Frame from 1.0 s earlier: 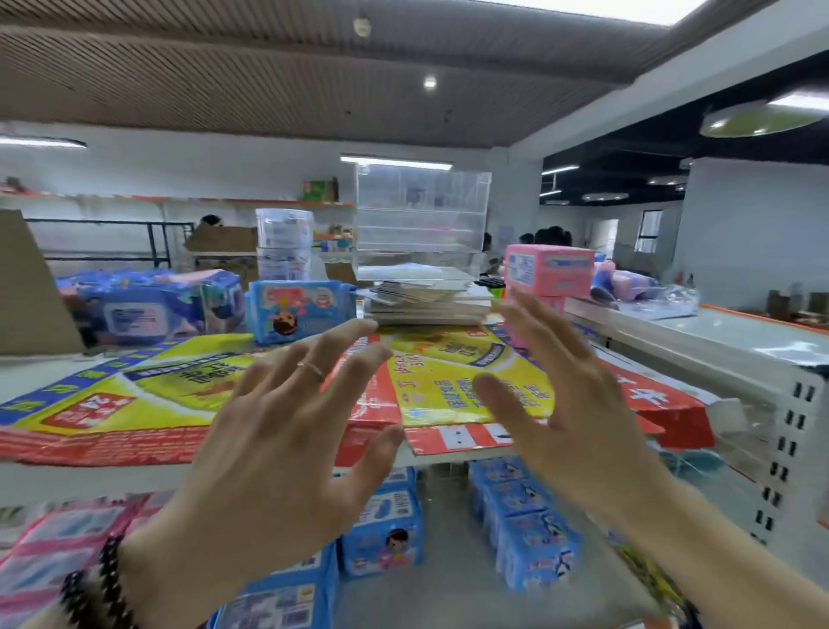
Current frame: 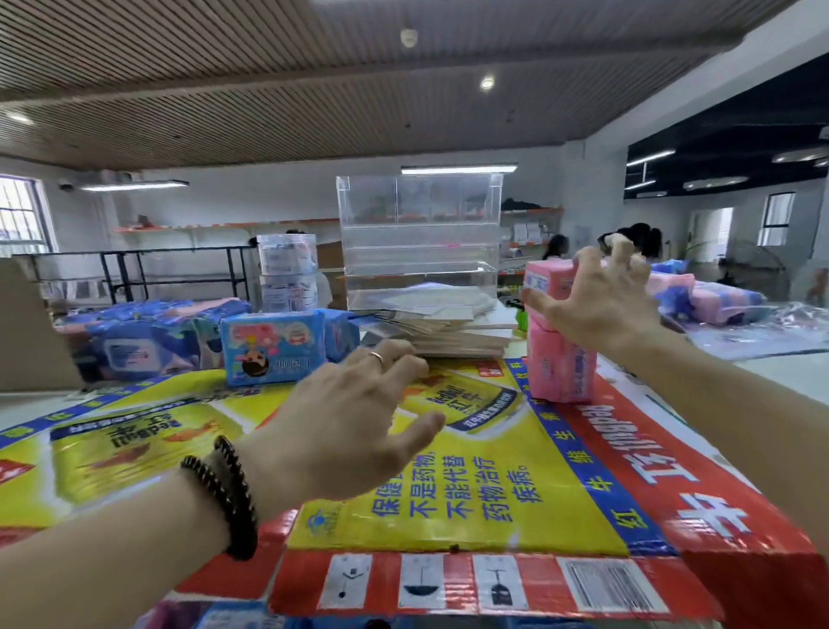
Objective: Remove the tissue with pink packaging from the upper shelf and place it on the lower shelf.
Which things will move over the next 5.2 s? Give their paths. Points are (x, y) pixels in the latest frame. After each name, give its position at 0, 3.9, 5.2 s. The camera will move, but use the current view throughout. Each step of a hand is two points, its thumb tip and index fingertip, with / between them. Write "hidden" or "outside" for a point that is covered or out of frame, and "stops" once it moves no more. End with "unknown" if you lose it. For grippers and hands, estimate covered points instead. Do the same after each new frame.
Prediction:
pink tissue pack: (557, 293) hidden outside

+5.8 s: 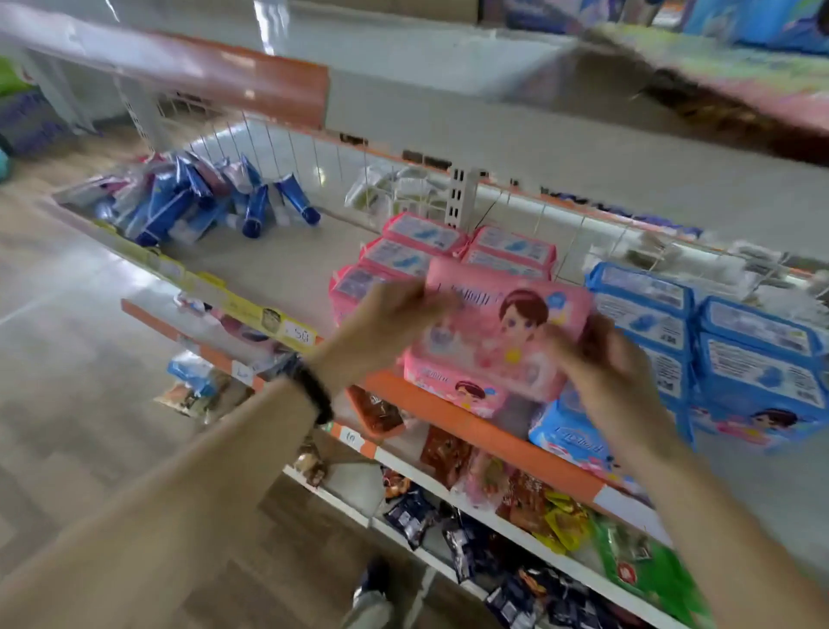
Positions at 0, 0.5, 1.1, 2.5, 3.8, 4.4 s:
pink tissue pack: (499, 327) (507, 223) (524, 211) (596, 240) (596, 240) hidden
left hand: (454, 298)/(454, 320) (477, 211)/(464, 223) (486, 209)/(489, 209) (756, 494)/(780, 368) unknown
right hand: (542, 327)/(539, 329) (536, 241)/(539, 241) (543, 228)/(550, 225) (795, 494)/(809, 354) unknown

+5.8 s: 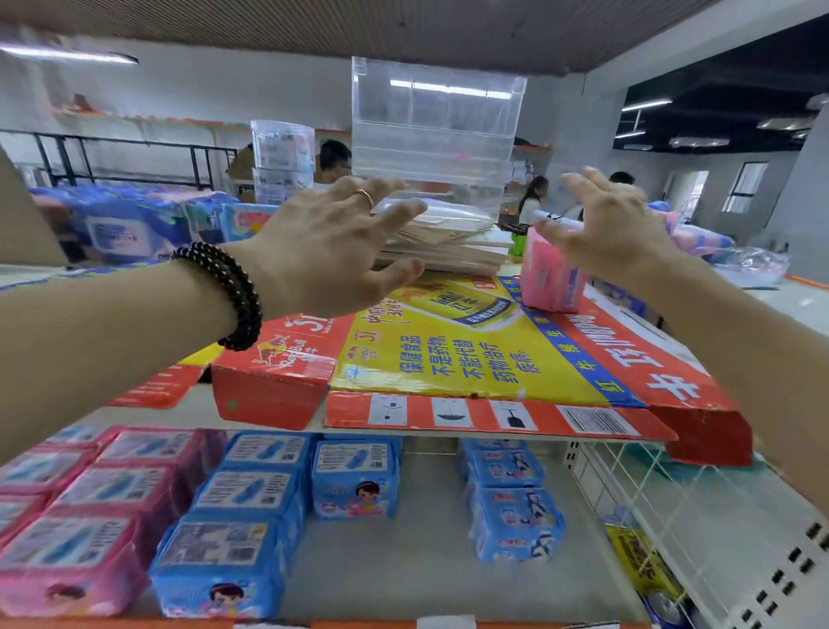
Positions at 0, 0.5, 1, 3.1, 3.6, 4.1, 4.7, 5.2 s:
pink tissue pack: (553, 272) (553, 272) (548, 269) (605, 190) (584, 224) (640, 224) (609, 320) hidden
left hand: (421, 258)/(423, 191) (358, 228)/(354, 195) (246, 169)/(251, 157) (589, 158)/(460, 155) (535, 128)/(493, 155) (524, 196)/(491, 225) (514, 301)/(491, 268) unknown
right hand: (539, 221)/(566, 177) (514, 250)/(557, 247) (528, 257)/(559, 243) (569, 268)/(547, 216) (623, 280)/(568, 251) (653, 266)/(630, 215) (628, 316)/(605, 269) unknown

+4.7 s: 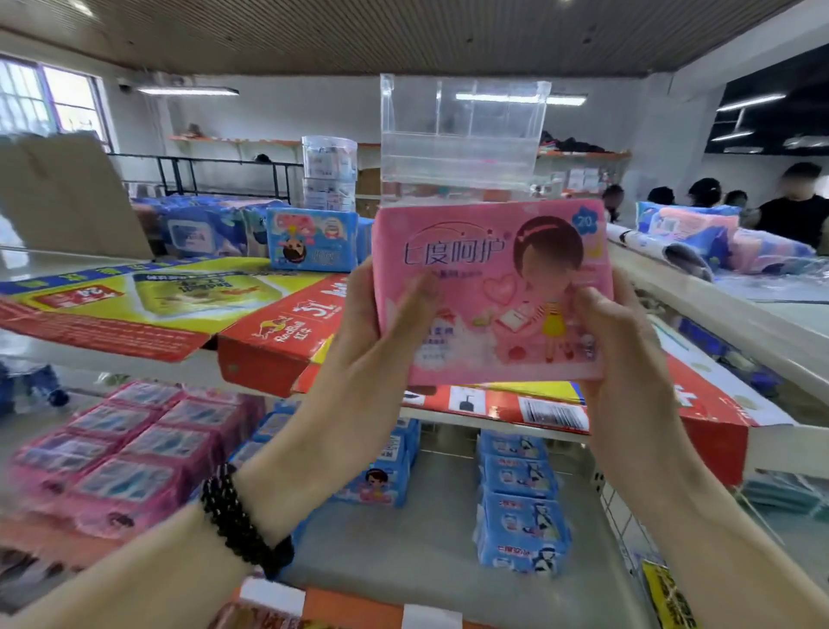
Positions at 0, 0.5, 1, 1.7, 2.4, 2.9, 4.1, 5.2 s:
pink tissue pack: (492, 292) hidden hidden outside (61, 600) (123, 556) (86, 441) (182, 388)

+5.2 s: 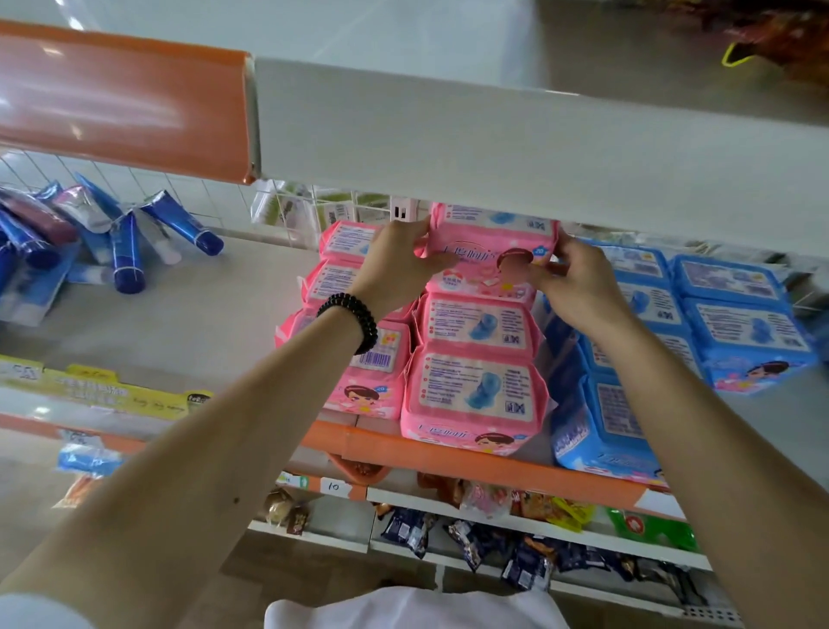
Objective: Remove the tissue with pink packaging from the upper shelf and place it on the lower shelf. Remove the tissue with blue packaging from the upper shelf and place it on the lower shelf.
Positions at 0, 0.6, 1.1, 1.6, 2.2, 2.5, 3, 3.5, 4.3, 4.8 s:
left hand: (451, 256)/(448, 241) (446, 264)/(436, 246) (506, 330)/(480, 251) (774, 570)/(726, 441) unknown
right hand: (512, 265)/(522, 251) (520, 267)/(526, 250) (576, 345)/(597, 270) outside/(826, 402) unknown

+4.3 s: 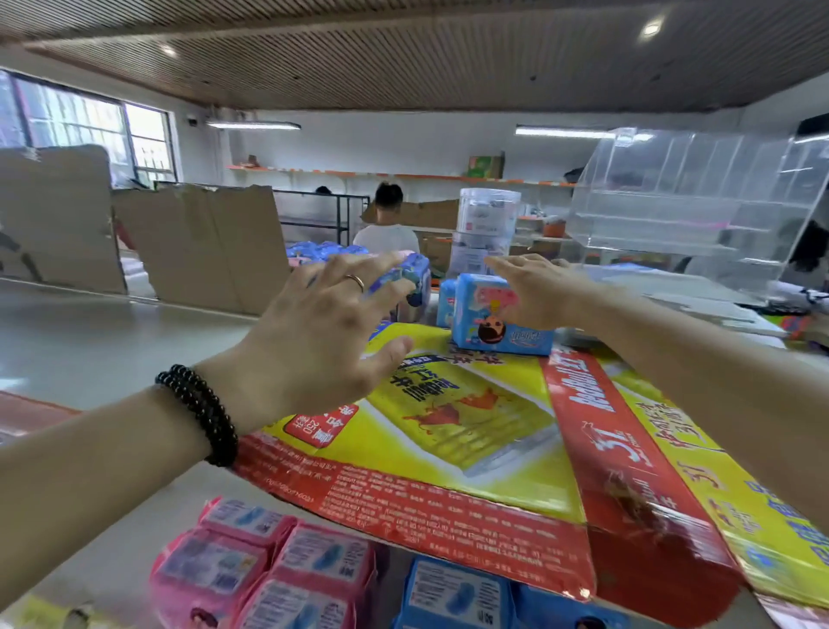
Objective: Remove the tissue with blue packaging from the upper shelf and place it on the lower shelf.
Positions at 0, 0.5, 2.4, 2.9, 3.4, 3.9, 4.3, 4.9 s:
blue tissue pack: (503, 315) (504, 315) outside outside outside outside outside outside
left hand: (413, 339)/(409, 288) (369, 363)/(369, 305) outside unknown
right hand: (496, 314)/(488, 254) (485, 330)/(488, 264) unknown

